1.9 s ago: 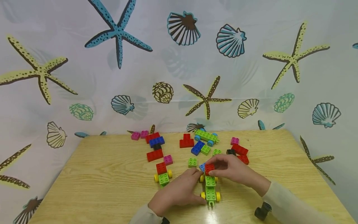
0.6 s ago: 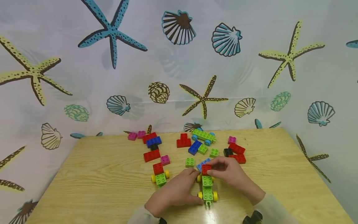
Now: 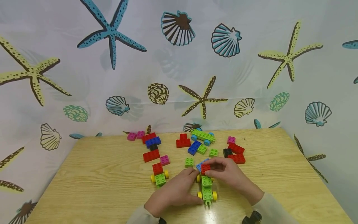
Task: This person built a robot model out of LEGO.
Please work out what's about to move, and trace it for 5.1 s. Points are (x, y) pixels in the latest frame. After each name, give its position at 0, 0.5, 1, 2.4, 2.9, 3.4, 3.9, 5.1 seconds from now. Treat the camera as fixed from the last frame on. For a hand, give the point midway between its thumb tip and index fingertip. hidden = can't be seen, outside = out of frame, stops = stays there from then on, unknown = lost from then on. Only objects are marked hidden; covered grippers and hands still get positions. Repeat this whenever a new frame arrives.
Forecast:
small red square brick: (206, 169) (206, 169) (206, 172) (186, 167) (183, 165) (183, 165) stops
green brick car with yellow wheels: (207, 189) (207, 189) (206, 192) (188, 185) (186, 185) (186, 183) (185, 182) (185, 180)
light blue flat plate: (202, 164) (202, 164) (202, 164) (202, 164) (203, 166) (203, 167) (203, 168) (210, 180)
left hand: (191, 179) (191, 179) (191, 181) (176, 170) (174, 169) (173, 169) (173, 169) (175, 163)
right hand: (192, 161) (192, 162) (197, 173) (177, 171) (178, 167) (190, 159) (192, 159) (199, 172)

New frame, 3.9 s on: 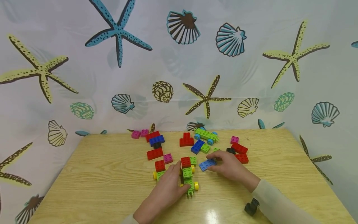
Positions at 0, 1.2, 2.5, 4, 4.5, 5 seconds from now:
small red square brick: (186, 162) (185, 161) (184, 154) stops
green brick car with yellow wheels: (188, 180) (188, 178) (185, 170) stops
light blue flat plate: (208, 165) (213, 177) (215, 189) stops
left hand: (177, 167) (179, 161) (194, 182) stops
right hand: (195, 157) (202, 171) (203, 181) (203, 181) (217, 160) (223, 151)

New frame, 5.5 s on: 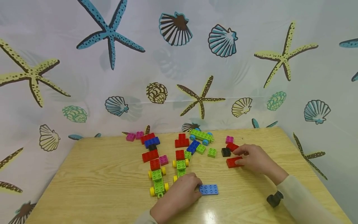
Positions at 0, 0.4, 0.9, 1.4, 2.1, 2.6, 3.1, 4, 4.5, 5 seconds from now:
long red brick: (235, 162) (235, 163) (233, 164) (232, 168) (226, 179) (223, 181) (219, 184) (218, 187) stops
right hand: (219, 154) (216, 158) (215, 159) (214, 164) (208, 173) (206, 175) (202, 179) (200, 182) (197, 181) (196, 182)

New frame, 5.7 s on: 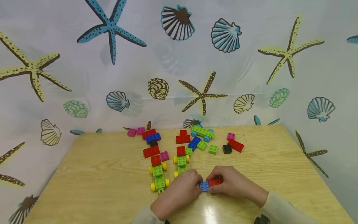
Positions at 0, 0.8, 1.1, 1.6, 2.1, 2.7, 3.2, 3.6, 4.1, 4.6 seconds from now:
long red brick: (152, 152) (152, 152) (152, 152) (152, 151) (151, 151) (149, 148) (147, 147) (145, 144) (143, 138) (156, 147)
left hand: (191, 179) (151, 143) (138, 140) (143, 147) (143, 149) (142, 147) (140, 144) (137, 141) (136, 137) (147, 145)

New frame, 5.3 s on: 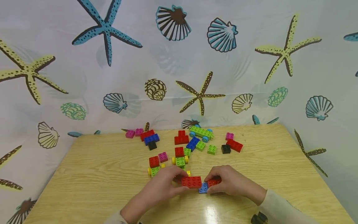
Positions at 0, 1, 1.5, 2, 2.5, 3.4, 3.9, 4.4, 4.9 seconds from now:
long red brick: (191, 182) (197, 186) stops
left hand: (179, 176) (186, 180) (186, 180) (186, 181) (185, 181) (185, 182) (189, 180) stops

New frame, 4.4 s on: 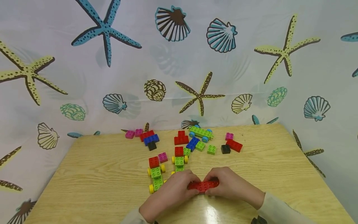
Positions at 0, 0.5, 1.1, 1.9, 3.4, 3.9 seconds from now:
long red brick: (214, 185) (215, 185) (217, 185) (217, 186) (214, 186) (206, 177)
long red brick: (198, 187) (198, 187) (200, 187) (198, 189) (198, 188) (190, 180)
left hand: (189, 180) (190, 180) (193, 180) (182, 171) (146, 155) (146, 157)
right hand: (193, 181) (194, 180) (196, 180) (196, 180) (193, 182) (186, 173)

